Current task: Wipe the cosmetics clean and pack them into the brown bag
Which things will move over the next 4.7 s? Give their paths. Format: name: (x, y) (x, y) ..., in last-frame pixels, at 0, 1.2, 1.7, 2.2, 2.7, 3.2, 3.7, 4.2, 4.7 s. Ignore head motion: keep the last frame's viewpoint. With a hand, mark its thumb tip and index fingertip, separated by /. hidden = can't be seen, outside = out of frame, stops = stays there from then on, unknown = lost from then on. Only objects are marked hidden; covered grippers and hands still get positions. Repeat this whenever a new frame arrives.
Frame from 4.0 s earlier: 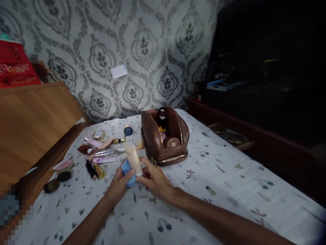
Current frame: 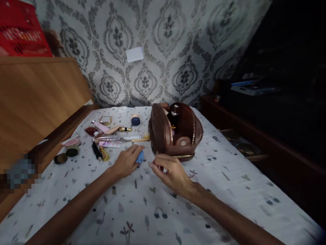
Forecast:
blue wiping cloth: (140, 157) (137, 138) (134, 148) (131, 155) (122, 151) (128, 158) (128, 156) (130, 157) (131, 157)
shiny silver tube: (110, 139) (110, 139) (111, 139) (122, 141) stops
slim white tube with black cap: (132, 138) hidden hidden (137, 151) (132, 151) (135, 151) (137, 149) (135, 149) (132, 149)
left hand: (136, 160)/(144, 149) (134, 139)/(136, 138) (131, 150)/(137, 144) (127, 157)/(135, 148) (120, 152)/(127, 144) (125, 158)/(132, 151) (126, 158)/(132, 151) (127, 158)/(132, 153) (128, 158)/(133, 154)
right hand: (151, 162)/(161, 174) (135, 160)/(137, 169) (134, 161)/(137, 169) (134, 158)/(136, 163) (135, 157)/(136, 158) (138, 157)/(137, 158) (139, 159)/(137, 158) (138, 157)/(137, 157) (136, 158)/(137, 157)

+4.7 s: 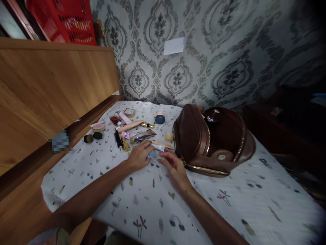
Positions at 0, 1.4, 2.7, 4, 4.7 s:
blue wiping cloth: (151, 154) (134, 136) (126, 136) (150, 157) (156, 159)
pink and white printed tube: (127, 135) hidden (132, 135) (158, 169) (163, 167)
left hand: (149, 155)/(154, 151) (132, 138)/(136, 132) (130, 135)/(128, 134) (159, 151)/(159, 147) (163, 156)/(161, 144)
right hand: (159, 157)/(158, 156) (157, 159)/(157, 158) (161, 161)/(158, 160) (154, 166)/(154, 166) (161, 156)/(158, 149)

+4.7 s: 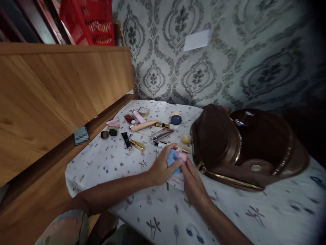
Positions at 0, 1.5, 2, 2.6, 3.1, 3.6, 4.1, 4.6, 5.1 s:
blue wiping cloth: (174, 161) (164, 150) (173, 162) (168, 159) (170, 160) (158, 151) (161, 156) (164, 155) (187, 141)
pink and white printed tube: (179, 170) (182, 156) (190, 159) (186, 153) (183, 156) (175, 163) (182, 152) (193, 147) (227, 127)
left hand: (182, 159)/(179, 146) (174, 152)/(175, 149) (182, 167)/(180, 151) (172, 158)/(176, 157) (179, 160)/(178, 154) (169, 141)/(164, 150) (172, 143)/(168, 142) (175, 143)/(170, 140) (201, 128)/(197, 125)
right hand: (180, 158)/(175, 150) (187, 155)/(186, 151) (188, 158)/(182, 156) (189, 157)/(182, 157) (184, 158)/(179, 155) (178, 162)/(173, 166) (192, 156)/(186, 155) (212, 148)/(204, 141) (258, 124)/(252, 113)

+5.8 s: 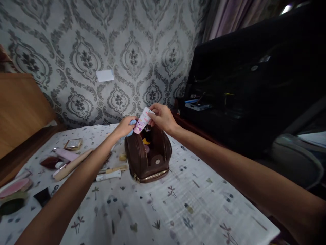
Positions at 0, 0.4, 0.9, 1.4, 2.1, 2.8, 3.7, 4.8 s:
blue wiping cloth: (131, 127) (138, 126) (138, 128) (138, 129) (139, 130) (139, 130) (138, 129) (118, 190)
pink and white printed tube: (144, 120) (151, 112) (142, 118) hidden hidden hidden (144, 126) (142, 127)
left hand: (134, 125)/(140, 123) (134, 129)/(140, 128) (134, 128)/(140, 129) (133, 129)/(139, 129) (134, 129)/(141, 129) (134, 130)/(140, 129) (134, 129)/(141, 127) (119, 191)/(121, 184)
right hand: (148, 114)/(149, 113) (157, 108)/(154, 106) (144, 114)/(142, 112) (142, 122)/(140, 121) (144, 121)/(142, 122) (143, 124)/(142, 123) (145, 119)/(142, 119) (121, 188)/(116, 187)

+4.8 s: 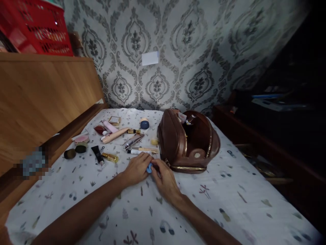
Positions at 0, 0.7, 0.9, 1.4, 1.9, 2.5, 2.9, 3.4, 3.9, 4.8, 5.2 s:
blue wiping cloth: (149, 167) (150, 170) (150, 169) (152, 166) (150, 167) (145, 159) (124, 138) (111, 132) (100, 128) (96, 139) (95, 141)
left hand: (150, 168)/(152, 164) (154, 175)/(151, 164) (156, 174)/(151, 164) (153, 167)/(151, 163) (153, 167)/(151, 163) (145, 161)/(148, 156) (125, 136)/(127, 134) (104, 126)/(101, 123) (108, 125)/(98, 127) (102, 133)/(98, 134) (100, 137)/(100, 135)
right hand: (153, 166)/(149, 164) (152, 168)/(149, 165) (152, 167)/(149, 166) (151, 166)/(150, 165) (151, 165)/(150, 167) (143, 157)/(143, 159) (143, 159)/(142, 154) (144, 160)/(142, 158) (145, 161)/(142, 159) (143, 160)/(140, 160) (142, 160)/(140, 161)

